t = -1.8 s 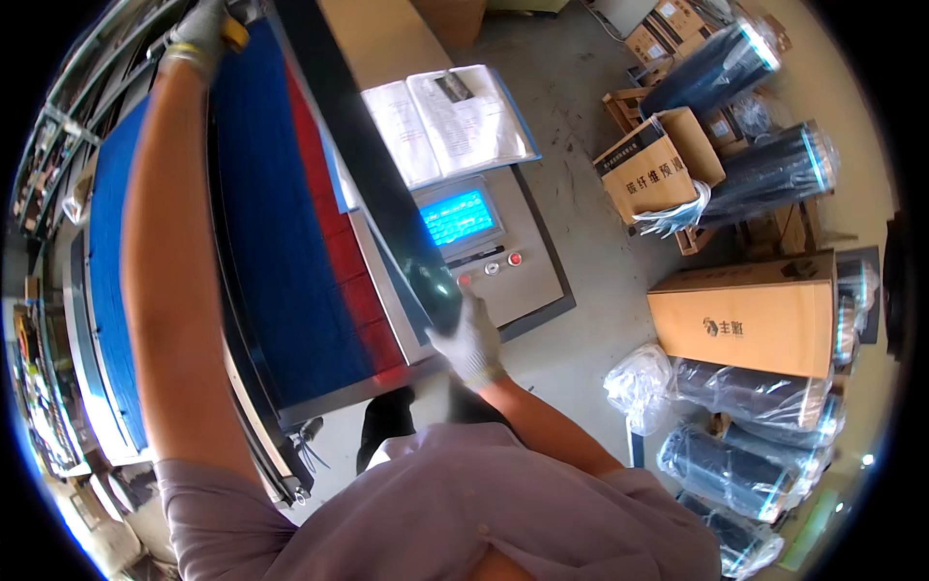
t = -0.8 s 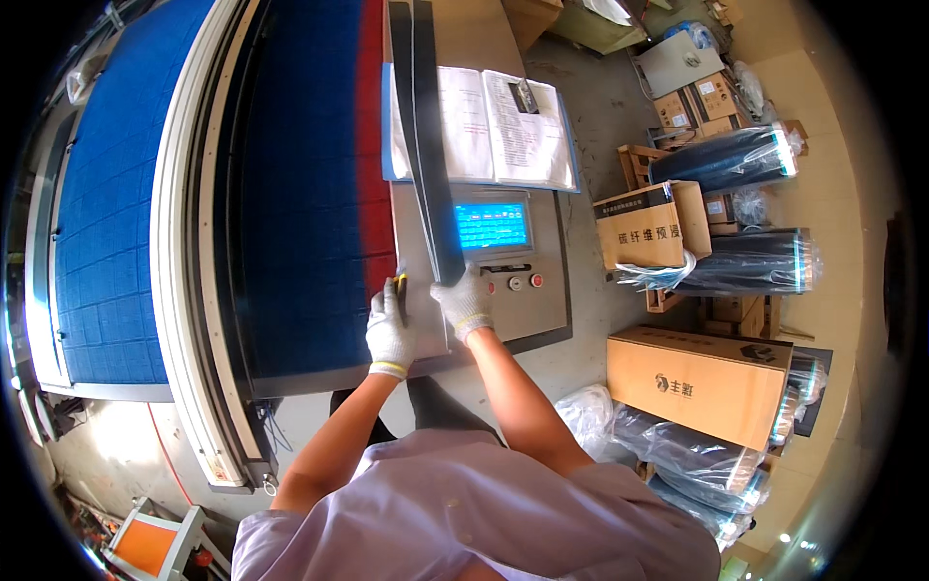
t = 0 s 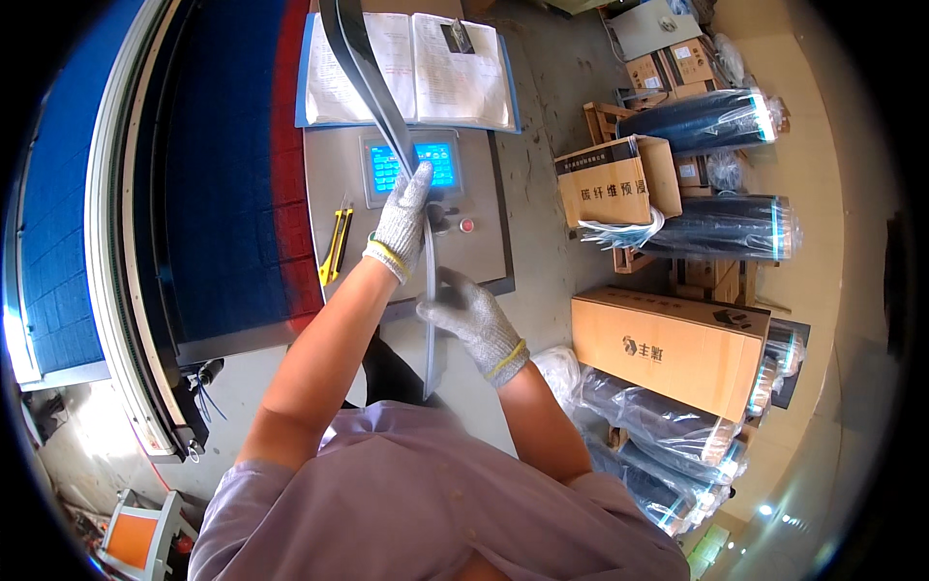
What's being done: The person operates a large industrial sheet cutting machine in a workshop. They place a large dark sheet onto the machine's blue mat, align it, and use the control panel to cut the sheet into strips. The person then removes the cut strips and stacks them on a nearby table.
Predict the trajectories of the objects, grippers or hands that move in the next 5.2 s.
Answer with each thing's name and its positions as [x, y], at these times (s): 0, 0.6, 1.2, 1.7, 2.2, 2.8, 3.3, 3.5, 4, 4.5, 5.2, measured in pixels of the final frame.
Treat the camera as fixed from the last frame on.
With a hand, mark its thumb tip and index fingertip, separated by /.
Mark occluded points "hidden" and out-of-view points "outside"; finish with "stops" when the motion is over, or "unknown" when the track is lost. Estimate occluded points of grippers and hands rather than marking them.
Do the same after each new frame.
narrow dark strips bundle: [404, 157] [328, 159] [216, 315] [139, 502] [140, 525] [51, 433] hidden hidden hidden hidden hidden
left hand: [425, 162]/[433, 179] [207, 59]/[282, 12] [178, 400]/[178, 354] unknown
right hand: [420, 306]/[425, 275] [450, 322]/[461, 280] [447, 268]/[433, 234] [178, 377]/[94, 381] [121, 482]/[103, 478] [68, 425]/[54, 403] unknown

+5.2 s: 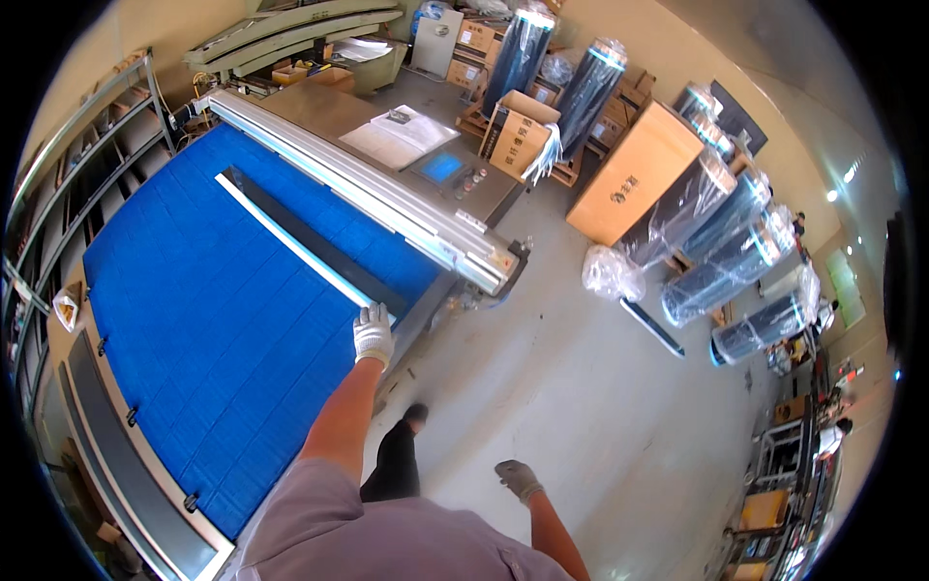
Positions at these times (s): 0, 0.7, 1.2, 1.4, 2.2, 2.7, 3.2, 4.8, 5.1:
dark strip with blue and white edge: [305, 241] [334, 290] [363, 314] [356, 312] [470, 305] [696, 407] [715, 563] hidden hidden
left hand: [393, 335]/[381, 304] [414, 331]/[400, 322] [284, 265]/[265, 256] [262, 260]/[241, 252] [448, 263]/[452, 271] [685, 420]/[676, 409] [662, 459]/[659, 446] outside outside
right hand: [494, 469]/[497, 468] [475, 351]/[472, 349] [531, 369]/[529, 372] [538, 378]/[536, 382] [576, 364]/[567, 352] [684, 499]/[684, 490] outside unknown

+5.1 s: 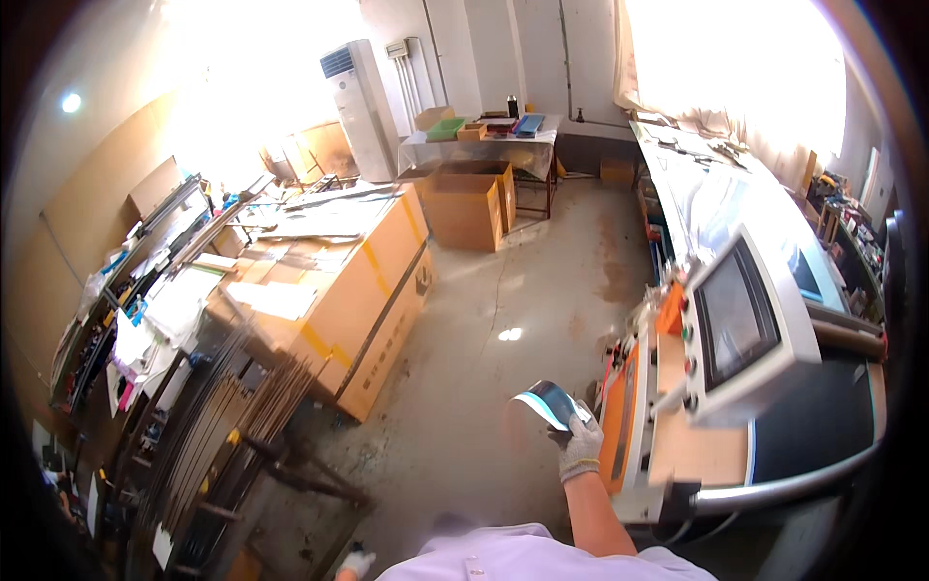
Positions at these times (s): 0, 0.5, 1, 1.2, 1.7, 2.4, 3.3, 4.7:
dark strip with blue and white edge: [549, 402] [563, 236] [563, 169] [576, 166] [644, 154] [687, 142] stops
large dark sheet with white backing: [733, 218] [733, 218] [733, 218] [733, 218] [733, 218] [733, 218] [717, 202] [717, 200]
left hand: [370, 558]/[369, 555] [442, 363]/[443, 365] [511, 175]/[528, 179] [517, 168]/[527, 172] [640, 131]/[643, 131] [655, 152]/[654, 154] [650, 163]/[657, 162] [662, 163]/[659, 164]
right hand: [576, 414]/[577, 401] [580, 243]/[583, 236] [607, 181]/[604, 175] [623, 195]/[622, 194] [646, 219]/[647, 223] [655, 173]/[654, 177] [669, 181]/[680, 182] [641, 157]/[645, 158]

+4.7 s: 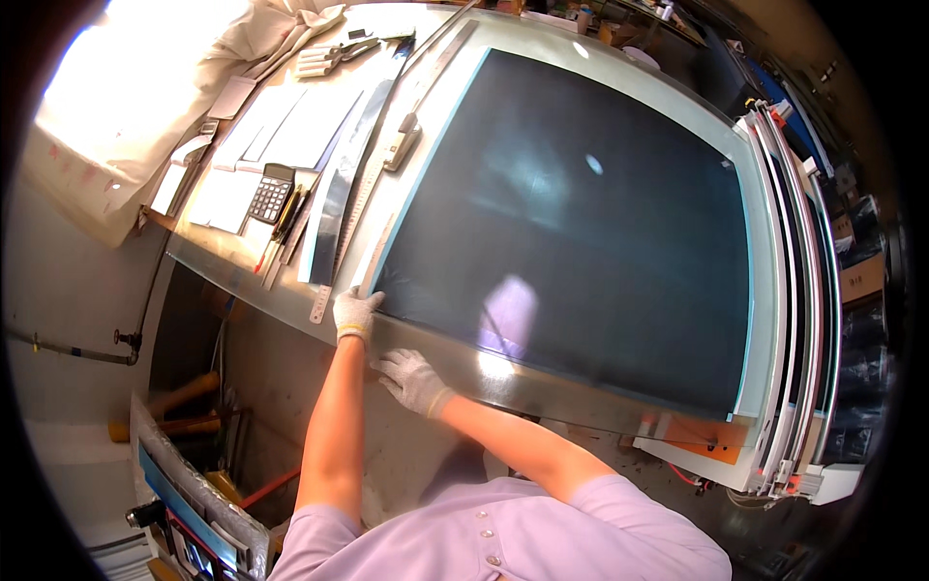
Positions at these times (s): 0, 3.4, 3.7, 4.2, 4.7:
large dark sheet with white backing: [566, 225] [797, 525] [767, 548] [771, 537] [803, 475]
left hand: [379, 288]/[366, 288] [740, 574]/[745, 568] [736, 564]/[741, 555] [789, 519]/[789, 514] [828, 445]/[827, 442]

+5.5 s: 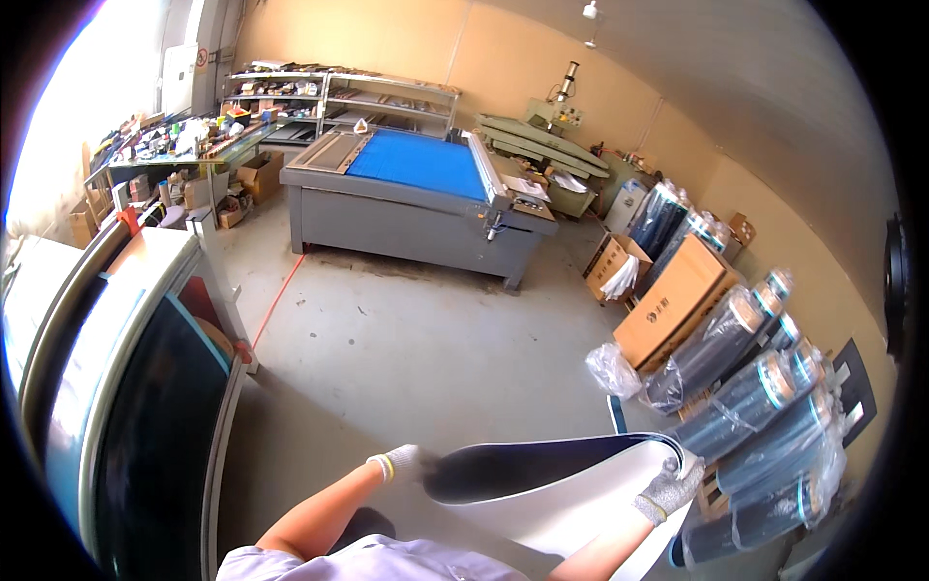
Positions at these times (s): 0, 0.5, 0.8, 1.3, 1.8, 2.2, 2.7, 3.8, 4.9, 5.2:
large dark sheet with white backing: [552, 487] [549, 304] [514, 230] [462, 157] [416, 158] [381, 156] [399, 172] [415, 181] [404, 182] [404, 179]
left hand: [434, 470]/[442, 462] [442, 289]/[451, 288] [435, 231]/[443, 231] [418, 176]/[424, 174] [412, 183]/[411, 183] [368, 166]/[362, 166] [333, 180]/[337, 186] [352, 188]/[353, 190] [362, 183]/[353, 177] [359, 185]/[350, 177]
right hand: [674, 462]/[699, 459] [610, 233]/[630, 230] [548, 150]/[559, 148] [454, 88]/[458, 84] [398, 105]/[397, 108] [361, 145]/[363, 149] [456, 141]/[452, 140] [457, 202]/[466, 198] [453, 211]/[457, 201] [452, 211]/[456, 204]

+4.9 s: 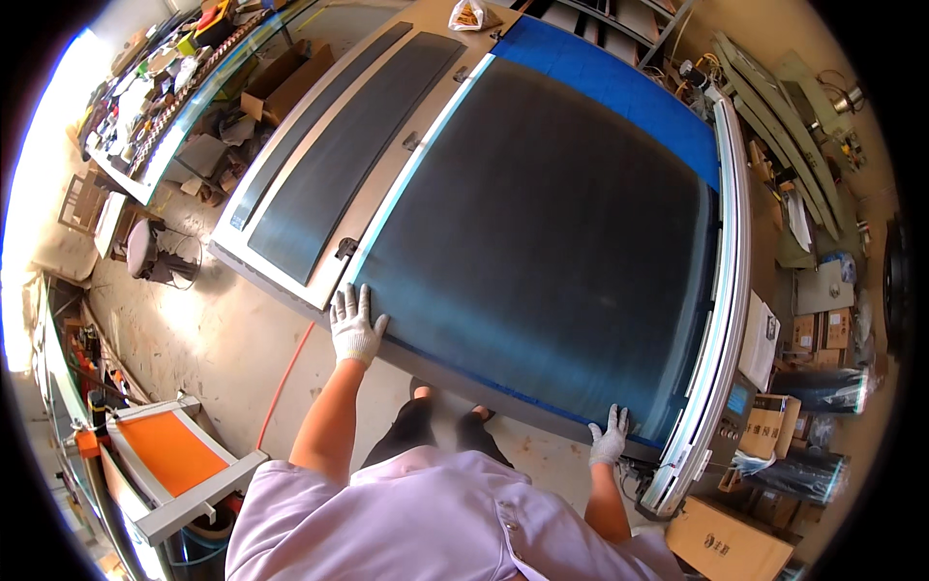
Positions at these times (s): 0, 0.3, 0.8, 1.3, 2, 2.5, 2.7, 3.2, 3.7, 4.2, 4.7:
large dark sheet with white backing: [537, 240] [540, 233] [582, 259] stops
left hand: [384, 317]/[362, 287] [375, 323]/[354, 291] [362, 309]/[345, 281] [590, 396]/[594, 372] [602, 387]/[601, 364] [609, 398]/[612, 375] [610, 402]/[614, 379] [610, 406]/[617, 384] [614, 408]/[620, 385] [619, 409]/[628, 387] [612, 409]/[614, 389]
right hand: [591, 427]/[615, 404] [587, 424]/[609, 408] [580, 416]/[603, 407] [703, 456]/[708, 450] [681, 437]/[692, 422] [670, 446]/[679, 428] [670, 448]/[679, 430] [673, 451]/[679, 437] [677, 448]/[682, 435] [671, 444]/[676, 431] [671, 440]/[678, 427]

